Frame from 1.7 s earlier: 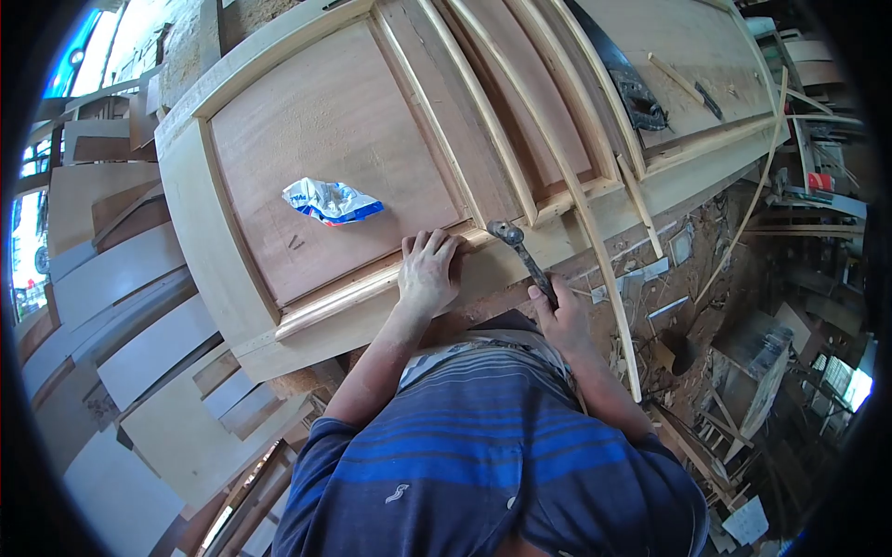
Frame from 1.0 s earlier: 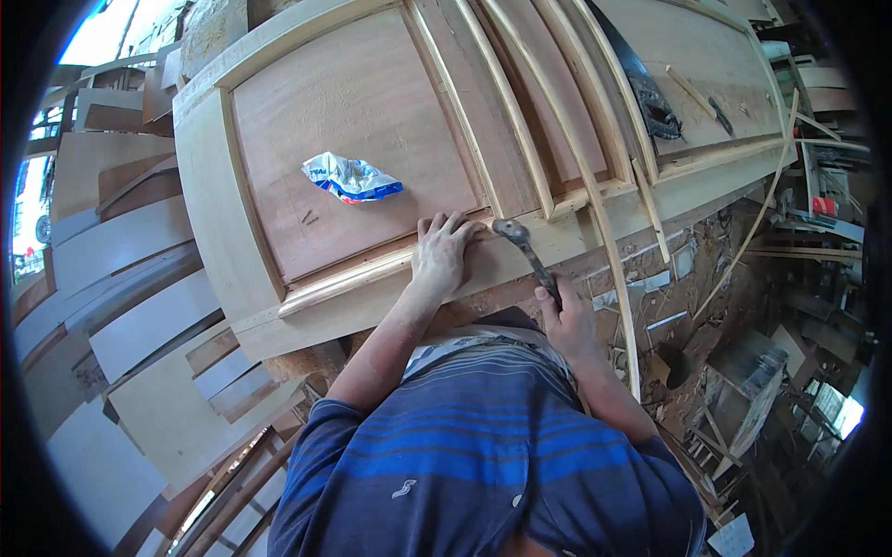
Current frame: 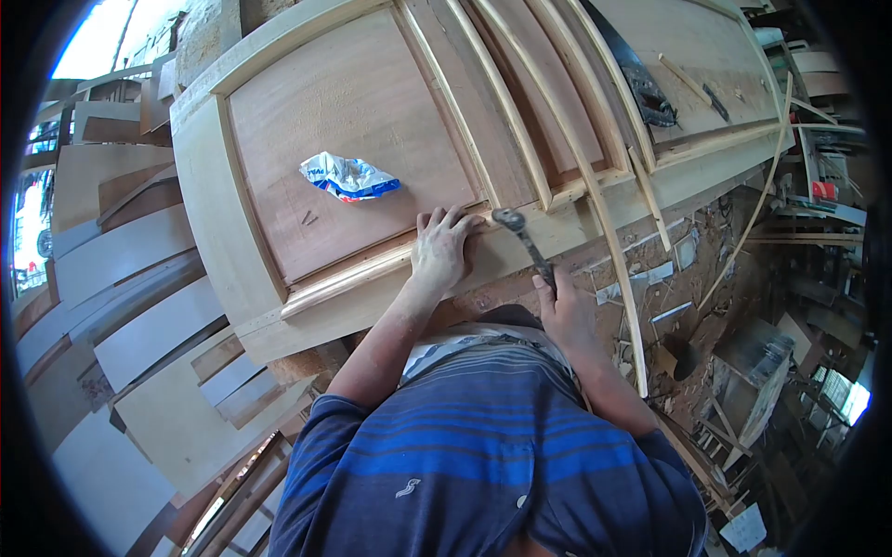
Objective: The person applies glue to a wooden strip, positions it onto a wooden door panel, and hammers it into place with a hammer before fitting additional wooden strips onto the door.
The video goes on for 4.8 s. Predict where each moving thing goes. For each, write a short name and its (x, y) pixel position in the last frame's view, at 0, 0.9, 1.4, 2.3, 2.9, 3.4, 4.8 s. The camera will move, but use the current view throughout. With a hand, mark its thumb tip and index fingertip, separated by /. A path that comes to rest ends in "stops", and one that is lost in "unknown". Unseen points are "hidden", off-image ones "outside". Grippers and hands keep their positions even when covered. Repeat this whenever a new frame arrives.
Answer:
ball-peen hammer: (530, 246) (518, 252) (544, 258) (523, 243) (562, 183) stops
left hand: (472, 239)/(475, 220) (473, 238)/(477, 221) (478, 238)/(478, 221) (473, 240)/(476, 219) (411, 264)/(406, 249) (369, 282)/(362, 267) (321, 239)/(317, 231)
right hand: (537, 278)/(545, 273) (527, 284)/(540, 281) (540, 290)/(549, 284) (537, 273)/(548, 263) (519, 221)/(516, 210) (514, 221)/(514, 212) (574, 214)/(584, 194)

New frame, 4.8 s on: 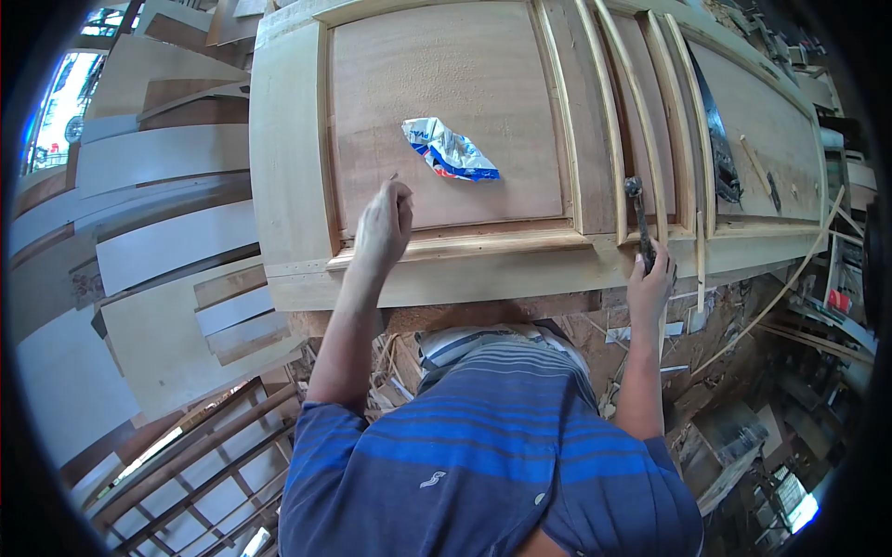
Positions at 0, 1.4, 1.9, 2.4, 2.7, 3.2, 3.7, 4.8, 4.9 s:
ball-peen hammer: (641, 223) (501, 272) (491, 276) (491, 276) (489, 278) (489, 272) (528, 265) (491, 269) (487, 271)
small nail: (393, 177) (453, 250) (448, 255) (449, 254) hidden hidden hidden hidden hidden
left hand: (406, 203)/(405, 194) (451, 257)/(447, 236) (450, 258)/(448, 233) (445, 258)/(450, 234) (446, 259)/(450, 235) (445, 259)/(450, 234) (439, 261)/(436, 248) stops
right hand: (643, 256)/(656, 241) (519, 303)/(522, 278) (513, 307)/(506, 278) (516, 310)/(509, 282) (512, 312)/(506, 284) (518, 305)/(508, 277) (543, 299)/(547, 268) (518, 301)/(511, 268) (517, 303)/(508, 271)

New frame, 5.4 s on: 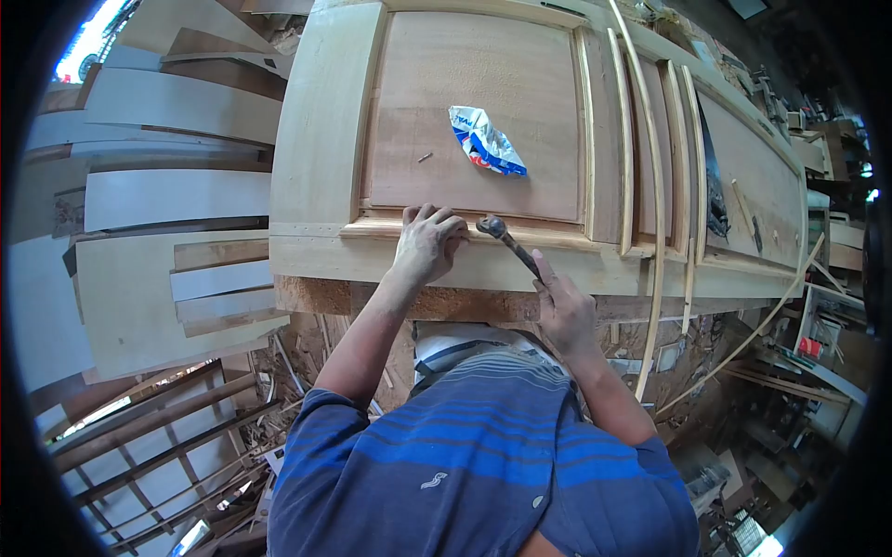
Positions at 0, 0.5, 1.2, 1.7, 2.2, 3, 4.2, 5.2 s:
ball-peen hammer: (514, 246) (536, 258) (539, 255) (513, 252) (520, 246) (525, 250) (560, 262) (472, 245)
small nail: (425, 156) (425, 156) (425, 156) (425, 156) (425, 156) (425, 156) (425, 156) (333, 223)
left hand: (460, 242)/(462, 228) (459, 242)/(463, 230) (459, 241)/(463, 229) (459, 240)/(463, 230) (459, 239)/(464, 229) (457, 242)/(462, 229) (423, 196)/(415, 195) (329, 226)/(330, 217)
right hand: (539, 286)/(539, 251) (538, 294)/(549, 261) (542, 296)/(553, 263) (532, 289)/(534, 256) (542, 285)/(540, 250) (537, 292)/(543, 259) (563, 302)/(574, 274) (474, 287)/(487, 257)

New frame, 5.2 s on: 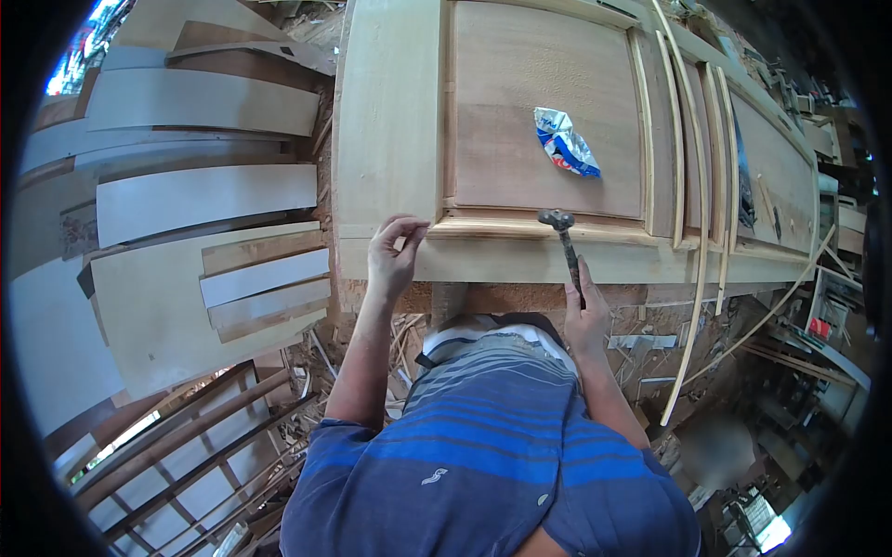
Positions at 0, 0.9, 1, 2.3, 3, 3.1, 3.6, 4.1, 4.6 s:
ball-peen hammer: (567, 246) (518, 241) (493, 244) (479, 248) (482, 250) (478, 246) (489, 252) (483, 249) (510, 239)
small nail: (426, 226) (446, 227) (446, 228) hidden hidden hidden hidden hidden (431, 232)
left hand: (421, 229)/(422, 219) (444, 233)/(442, 207) (444, 233)/(440, 203) (439, 233)/(444, 210) (440, 235)/(439, 232) (441, 235)/(439, 232) (441, 235)/(441, 233) (444, 237)/(443, 230) (425, 240)/(425, 232)
right hand: (570, 285)/(582, 257) (533, 279)/(536, 246) (516, 278)/(513, 245) (507, 283)/(498, 249) (507, 284)/(499, 254) (507, 282)/(496, 249) (506, 284)/(503, 256) (506, 284)/(499, 249) (524, 275)/(527, 241)

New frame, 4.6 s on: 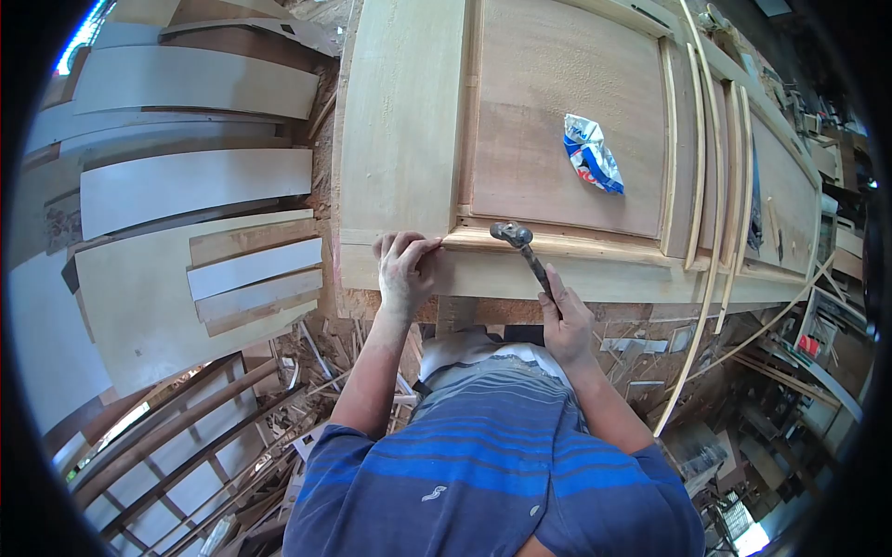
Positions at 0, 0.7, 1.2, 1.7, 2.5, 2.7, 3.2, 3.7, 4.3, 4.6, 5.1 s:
ball-peen hammer: (531, 259) (518, 257) (538, 261) (562, 258) (505, 264) (531, 269) (506, 260) (521, 266) (509, 254) (519, 256) (521, 272)
left hand: (436, 252)/(437, 244) (430, 252)/(435, 245) (434, 249)/(434, 243) (436, 245)/(454, 230) stops
right hand: (542, 297)/(551, 263) (533, 293)/(537, 258) (542, 293)/(554, 262) (553, 277)/(562, 270) (528, 299)/(524, 263) (532, 302)/(539, 269) (529, 298)/(521, 265) (530, 301)/(530, 272) (530, 294)/(524, 263) (534, 296)/(533, 265) (529, 301)/(531, 276)

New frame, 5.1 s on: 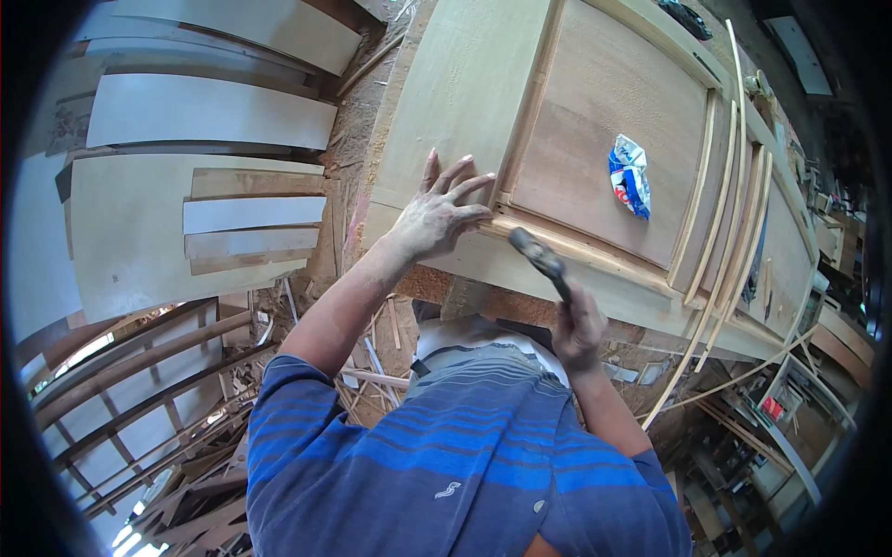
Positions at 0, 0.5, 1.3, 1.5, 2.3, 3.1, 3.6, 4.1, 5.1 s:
ball-peen hammer: (551, 270) (539, 256) (590, 231) (593, 246) stops
black metal pincers: hidden hidden outside outside outside outside outside outside (546, 222)
left hand: (469, 230)/(488, 219) (469, 231)/(488, 219) (465, 234)/(466, 192) (460, 231)/(459, 183) (469, 229)/(473, 200) (500, 225)/(492, 221) (494, 228)/(478, 218) (499, 228)/(477, 212) (474, 239)/(483, 222)
right hand: (556, 299)/(570, 275) (553, 294)/(559, 266) (589, 261)/(596, 240) (530, 245)/(531, 230) (502, 235)/(507, 229) (686, 70)/(685, 69) outside outside (600, 227)/(564, 202)

